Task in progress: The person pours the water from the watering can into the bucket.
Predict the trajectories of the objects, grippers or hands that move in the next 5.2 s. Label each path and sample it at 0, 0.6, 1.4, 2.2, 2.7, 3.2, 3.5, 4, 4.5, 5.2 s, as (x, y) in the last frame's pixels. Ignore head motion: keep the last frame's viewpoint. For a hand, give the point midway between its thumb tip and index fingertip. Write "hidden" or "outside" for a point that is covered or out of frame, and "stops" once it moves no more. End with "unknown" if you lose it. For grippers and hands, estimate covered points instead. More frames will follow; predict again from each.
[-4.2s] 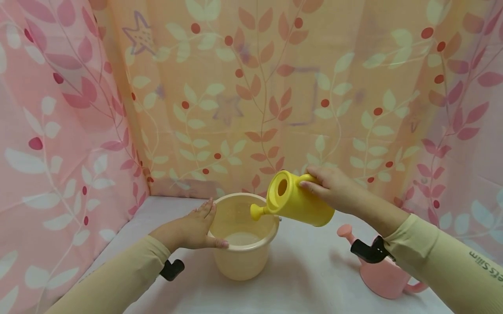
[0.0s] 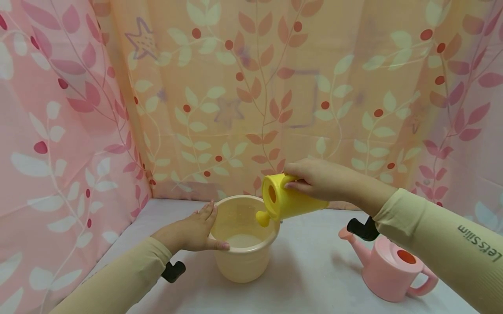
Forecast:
yellow watering can: (293, 197) (293, 197) (291, 198) (283, 198) (280, 199) (278, 199) (278, 199) (286, 198) (300, 200) (308, 208)
right hand: (288, 190) (289, 190) (288, 192) (280, 190) (270, 190) (267, 188) (266, 187) (282, 189) (300, 188) (318, 193)

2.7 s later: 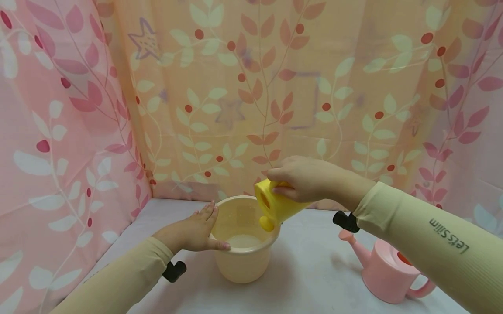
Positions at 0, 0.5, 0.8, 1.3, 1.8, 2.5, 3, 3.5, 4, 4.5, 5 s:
yellow watering can: (281, 200) (280, 200) (280, 199) (287, 198) (301, 200) (309, 208) (315, 216) (315, 220) (325, 220) (323, 226) (316, 238)
right hand: (272, 190) (269, 189) (268, 187) (283, 190) (301, 189) (319, 193) (334, 203) (340, 207) (351, 214) (348, 227) (339, 242)

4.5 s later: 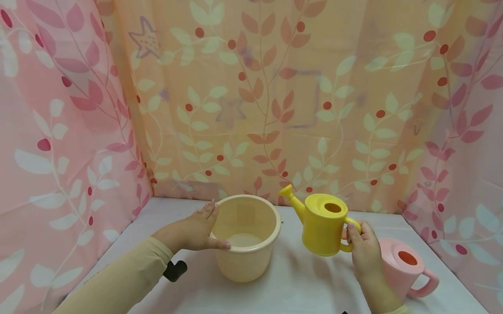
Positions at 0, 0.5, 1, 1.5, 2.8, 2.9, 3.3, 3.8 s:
yellow watering can: (324, 225) (316, 237) (310, 242) stops
right hand: (349, 226) (339, 241) (329, 242) (327, 246) (353, 233) (363, 232) (400, 234) (423, 245)

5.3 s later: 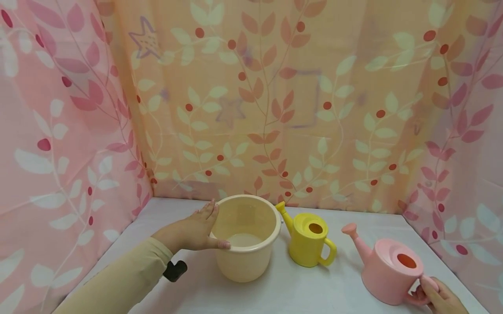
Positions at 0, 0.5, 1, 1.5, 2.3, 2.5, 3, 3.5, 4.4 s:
pink watering can: (391, 272) (390, 270) (406, 270) (407, 257) (391, 225) (384, 218) (365, 205) (342, 203) (323, 211)
right hand: (422, 288) (419, 288) (437, 283) (439, 267) (422, 230) (415, 222) (394, 206) (369, 200) (343, 203)

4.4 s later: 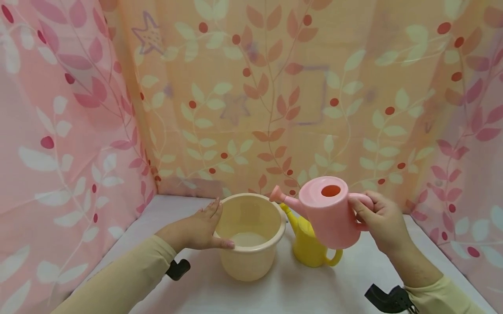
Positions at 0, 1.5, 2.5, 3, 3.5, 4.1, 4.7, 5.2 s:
pink watering can: (330, 212) (323, 217) (326, 213) (323, 212) (319, 210) (316, 210) stops
right hand: (351, 203) (336, 206) (336, 200) (334, 200) (328, 197) (323, 198) stops

